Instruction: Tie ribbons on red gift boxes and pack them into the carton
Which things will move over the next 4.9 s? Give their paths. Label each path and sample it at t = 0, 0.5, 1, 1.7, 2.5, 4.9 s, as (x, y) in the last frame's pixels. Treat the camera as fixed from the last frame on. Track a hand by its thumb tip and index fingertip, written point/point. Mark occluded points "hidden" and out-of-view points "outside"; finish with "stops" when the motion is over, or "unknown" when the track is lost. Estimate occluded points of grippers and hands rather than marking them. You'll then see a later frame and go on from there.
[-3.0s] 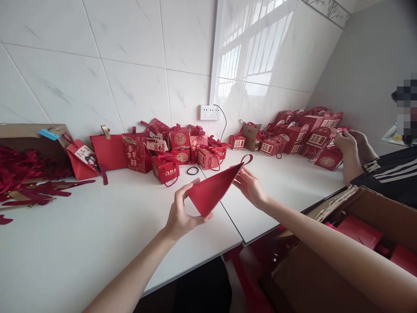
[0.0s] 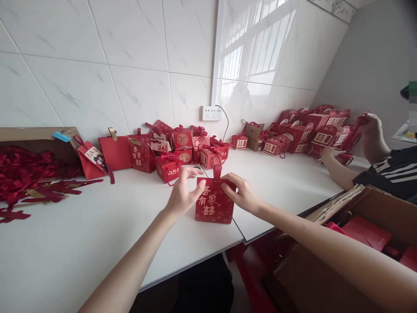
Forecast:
red triangular gift box with gold characters and loop handle: (214, 201) (216, 202) (216, 201) (219, 194) (220, 192) hidden
left hand: (203, 182)/(200, 175) (212, 179)/(216, 179) (213, 180)/(216, 178) (200, 192)/(192, 172) (207, 200)/(195, 178) unknown
right hand: (223, 184)/(219, 186) (221, 181)/(223, 187) (221, 182)/(218, 185) (229, 171)/(231, 177) (230, 178)/(228, 182) unknown

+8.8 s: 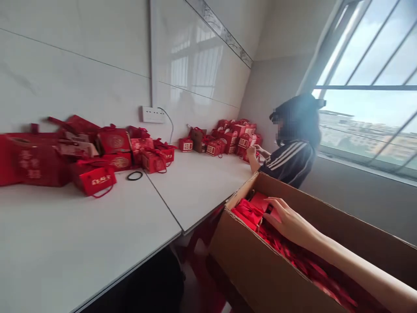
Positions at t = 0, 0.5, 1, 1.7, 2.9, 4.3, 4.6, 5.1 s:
red gift box with satin bow and cord handles: (95, 177) (95, 177) (89, 182) (95, 261) (79, 271) (81, 277) (85, 275) (91, 271)
right hand: (263, 212)/(261, 203) (137, 211)/(134, 200) (76, 185)/(103, 162) (135, 208)/(140, 203) (106, 227)/(118, 248) (79, 292)/(76, 277) (79, 293)/(77, 277) (80, 294)/(81, 277)

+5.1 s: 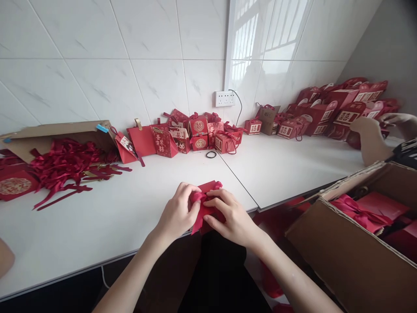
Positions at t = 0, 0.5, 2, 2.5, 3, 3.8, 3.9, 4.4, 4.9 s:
left hand: (196, 199)/(198, 194) (194, 190)/(188, 201) (189, 189)/(184, 202) (190, 194)/(182, 210) (187, 198)/(183, 217) (188, 200)/(181, 211) (189, 199)/(186, 198) (205, 198)/(204, 203) (196, 191)/(191, 187)
right hand: (206, 216)/(204, 207) (204, 223)/(198, 219) (216, 184)/(227, 198) (216, 186)/(227, 200) (218, 186)/(223, 200) (215, 223)/(205, 229) (217, 226)/(207, 231) (220, 236)/(214, 238) (214, 183)/(223, 196)

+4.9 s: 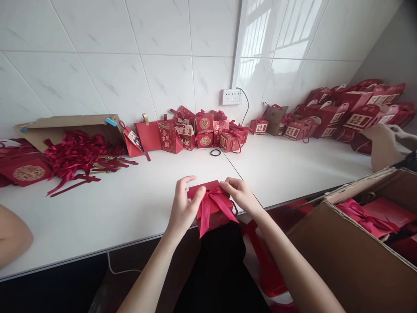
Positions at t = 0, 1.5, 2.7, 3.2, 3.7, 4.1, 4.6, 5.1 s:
red gift box with satin bow and cord handles: (211, 205) (244, 212) outside outside outside (400, 267) outside outside
left hand: (200, 187)/(196, 182) (244, 236)/(245, 248) (350, 236)/(354, 227) unknown
right hand: (219, 179)/(227, 192) (240, 233)/(276, 189) outside outside/(406, 243) outside/(406, 247) outside outside outside

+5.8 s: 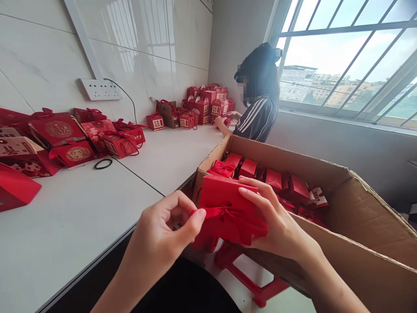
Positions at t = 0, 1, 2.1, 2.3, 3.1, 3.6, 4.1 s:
red gift box with satin bow and cord handles: (229, 211) (233, 215) (310, 164) (268, 174) hidden hidden hidden
right hand: (235, 230)/(237, 188) (238, 232)/(247, 191) (307, 176)/(319, 148) (272, 182)/(277, 162) unknown

